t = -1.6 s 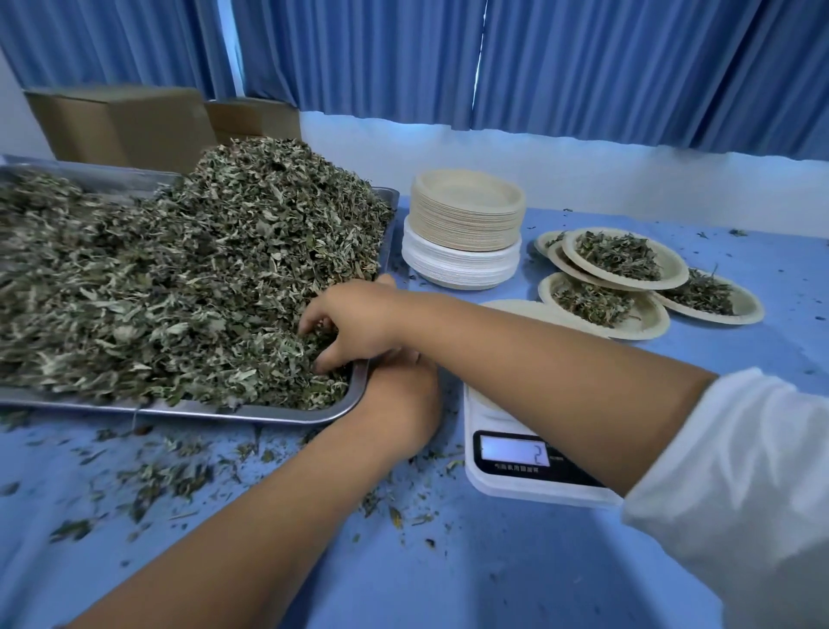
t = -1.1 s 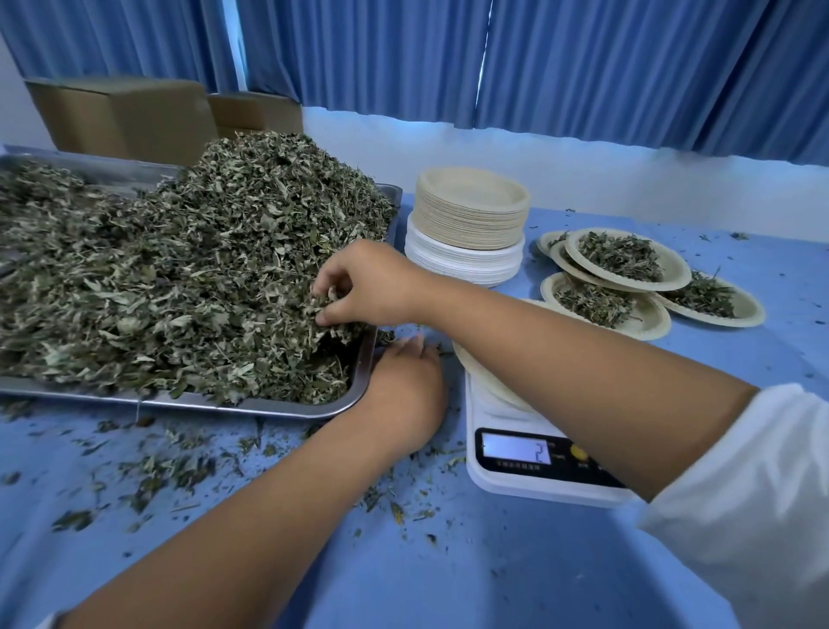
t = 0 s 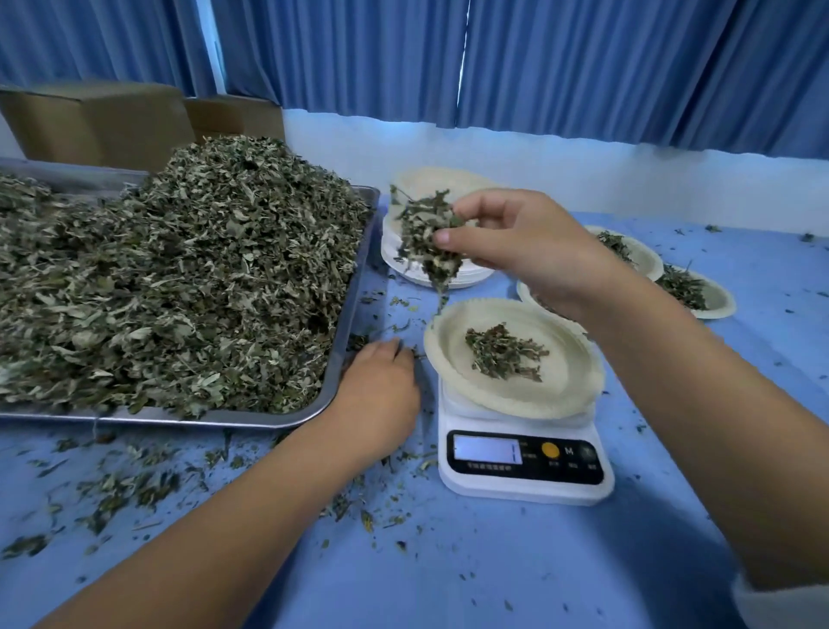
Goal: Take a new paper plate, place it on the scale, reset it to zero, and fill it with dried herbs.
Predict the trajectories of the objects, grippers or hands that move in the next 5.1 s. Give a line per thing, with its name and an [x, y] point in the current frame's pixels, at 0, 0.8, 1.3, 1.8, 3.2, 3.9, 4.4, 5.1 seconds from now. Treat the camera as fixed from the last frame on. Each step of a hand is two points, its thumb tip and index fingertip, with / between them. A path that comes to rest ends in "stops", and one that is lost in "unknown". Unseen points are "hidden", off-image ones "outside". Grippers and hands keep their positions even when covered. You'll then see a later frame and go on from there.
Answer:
bunch of dried herbs: [429, 235] [500, 344] [506, 347] [506, 347] hidden hidden hidden hidden
bunch of dried herbs: hidden hidden hidden hidden [252, 344] [273, 277] [437, 249] [534, 360]
left hand: [414, 365]/[412, 323] [433, 373]/[451, 357] [438, 374]/[456, 359] [438, 374]/[457, 361] [416, 360]/[411, 349] [426, 360]/[424, 351] [430, 363]/[436, 350] [436, 369]/[447, 358]
right hand: [430, 241]/[440, 230] [494, 334]/[505, 320] [510, 317]/[521, 313] [502, 309]/[509, 305] [254, 355]/[251, 340] [272, 297]/[322, 291] [426, 261]/[437, 267] [517, 363]/[523, 344]

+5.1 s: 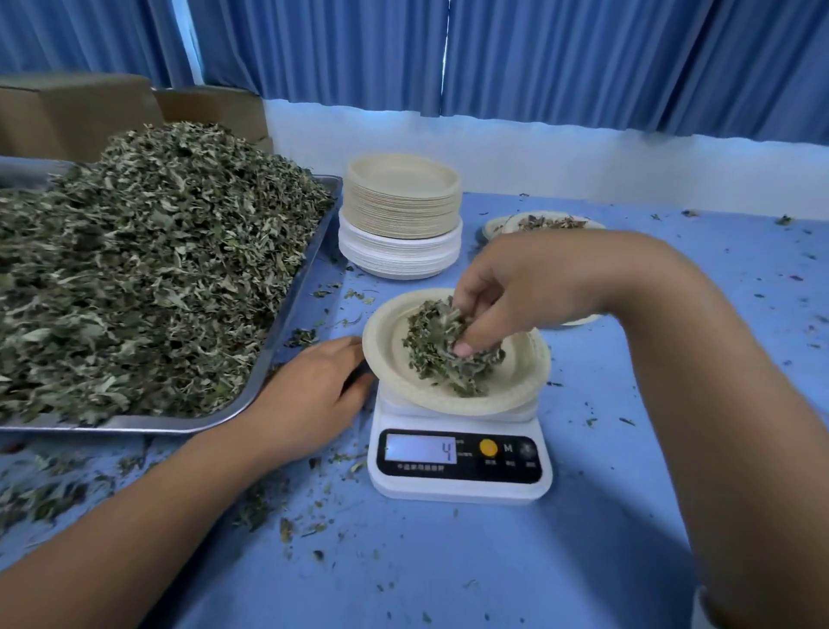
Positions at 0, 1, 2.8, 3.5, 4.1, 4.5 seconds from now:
pinch of dried herbs: hidden hidden [188, 323] [459, 246] [502, 342] hidden
left hand: [379, 364]/[393, 352] [379, 367]/[394, 354] [360, 360]/[367, 356] [377, 367]/[390, 344] [378, 369]/[396, 353] [379, 370]/[397, 350]
right hand: [445, 356]/[458, 336] [429, 329]/[428, 342] [177, 332]/[188, 318] [447, 262]/[472, 256] [490, 323]/[504, 326] [481, 337]/[484, 337]

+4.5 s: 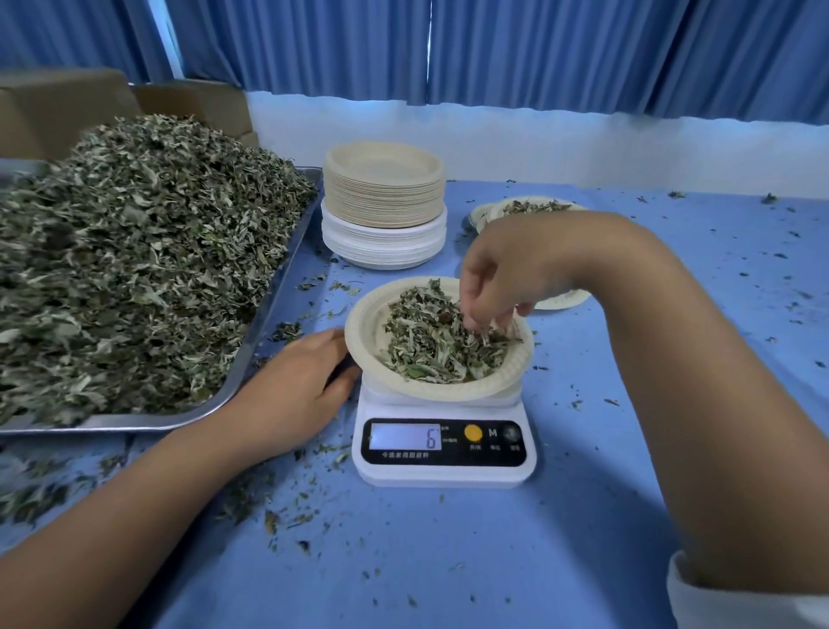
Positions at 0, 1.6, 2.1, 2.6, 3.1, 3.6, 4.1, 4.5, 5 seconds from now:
pinch of dried herbs: hidden [191, 390] [155, 338] [389, 260] [464, 311] hidden hidden hidden hidden
left hand: [363, 360]/[381, 339] [346, 366]/[343, 350] [347, 352]/[345, 343] [357, 356]/[366, 339] [365, 357]/[376, 348] [364, 360]/[380, 348] [363, 359]/[377, 344] stops
right hand: [462, 323]/[466, 323] [190, 393]/[173, 392] [158, 339]/[148, 340] [388, 265]/[380, 253] [456, 321]/[455, 306] [455, 310]/[448, 306] [446, 280]/[448, 282] [447, 269]/[453, 279] [407, 286]/[403, 277]

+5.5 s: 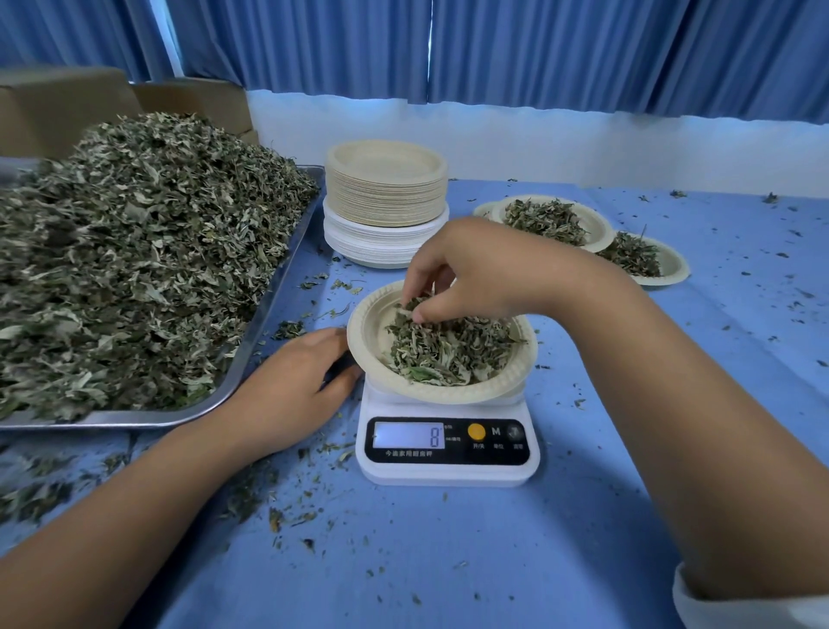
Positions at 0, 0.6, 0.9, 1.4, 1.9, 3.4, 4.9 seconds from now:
pinch of dried herbs: [414, 309] [429, 259] [436, 272] [456, 289] [453, 284] [438, 266] hidden
right hand: [407, 315]/[401, 303] [432, 259]/[420, 254] [435, 269]/[419, 263] [461, 266]/[430, 295] [437, 304]/[434, 307] [426, 278]/[428, 277] [243, 251]/[226, 257]

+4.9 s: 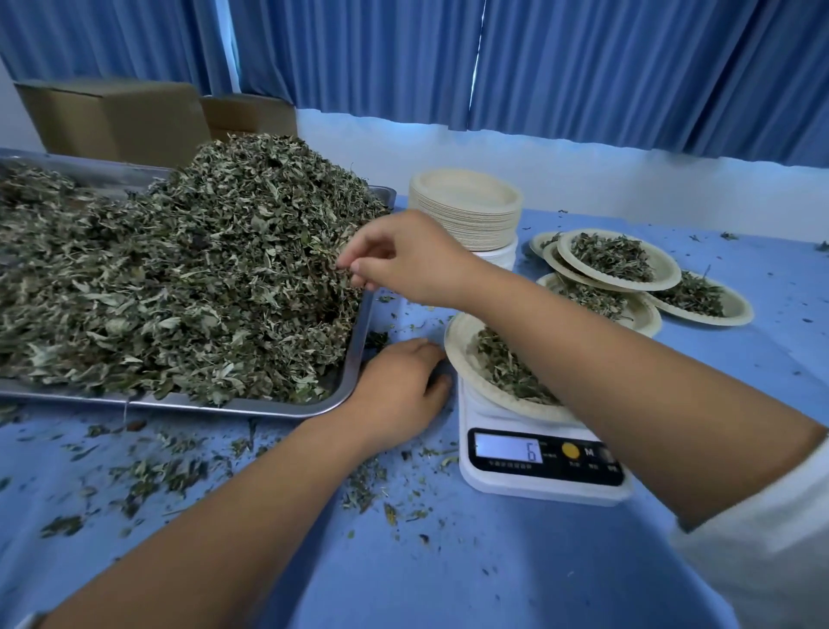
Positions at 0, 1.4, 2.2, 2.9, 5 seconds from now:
pinch of dried herbs: hidden [313, 305] [533, 321] [527, 344] hidden
left hand: [450, 365]/[451, 358] [445, 359]/[436, 379] [451, 367]/[456, 350] [451, 370]/[455, 355] [438, 347]/[439, 323]
right hand: [358, 266]/[344, 270] [312, 305]/[311, 303] [523, 333]/[524, 315] [518, 331]/[509, 332] [292, 341]/[291, 331]

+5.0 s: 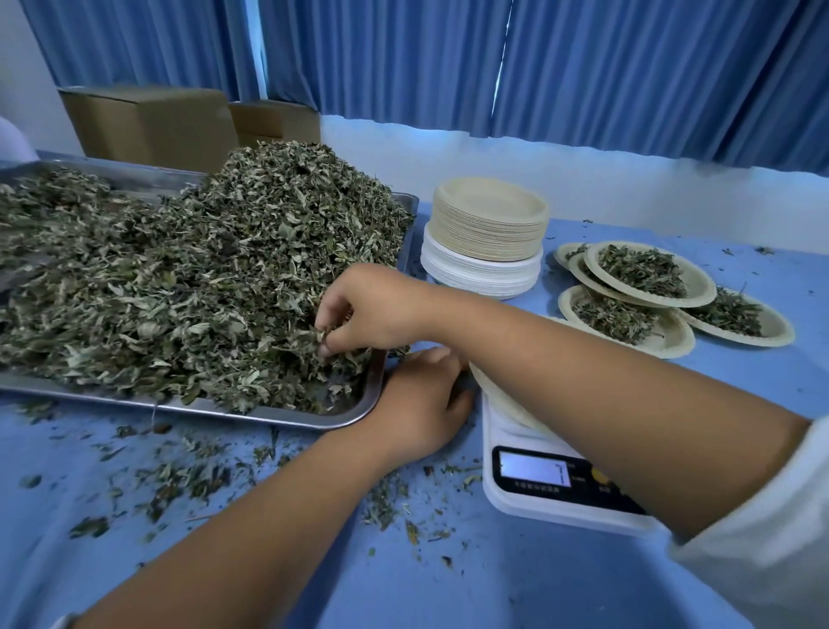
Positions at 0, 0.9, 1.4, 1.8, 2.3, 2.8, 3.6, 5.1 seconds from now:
pinch of dried herbs: [320, 341] [409, 236] [564, 319] hidden hidden hidden hidden hidden
left hand: [463, 361]/[463, 335] [477, 380]/[476, 362] [478, 383]/[477, 367] [478, 385]/[480, 368] [478, 384]/[481, 362] [478, 384]/[480, 364] [476, 377]/[474, 381] [476, 380]/[475, 363]
right hand: [316, 349]/[315, 338] [402, 253]/[404, 249] [565, 334]/[572, 320] [558, 312]/[560, 313] [527, 337]/[527, 339] [522, 338]/[523, 339] [335, 370]/[326, 350] [532, 328]/[528, 316]

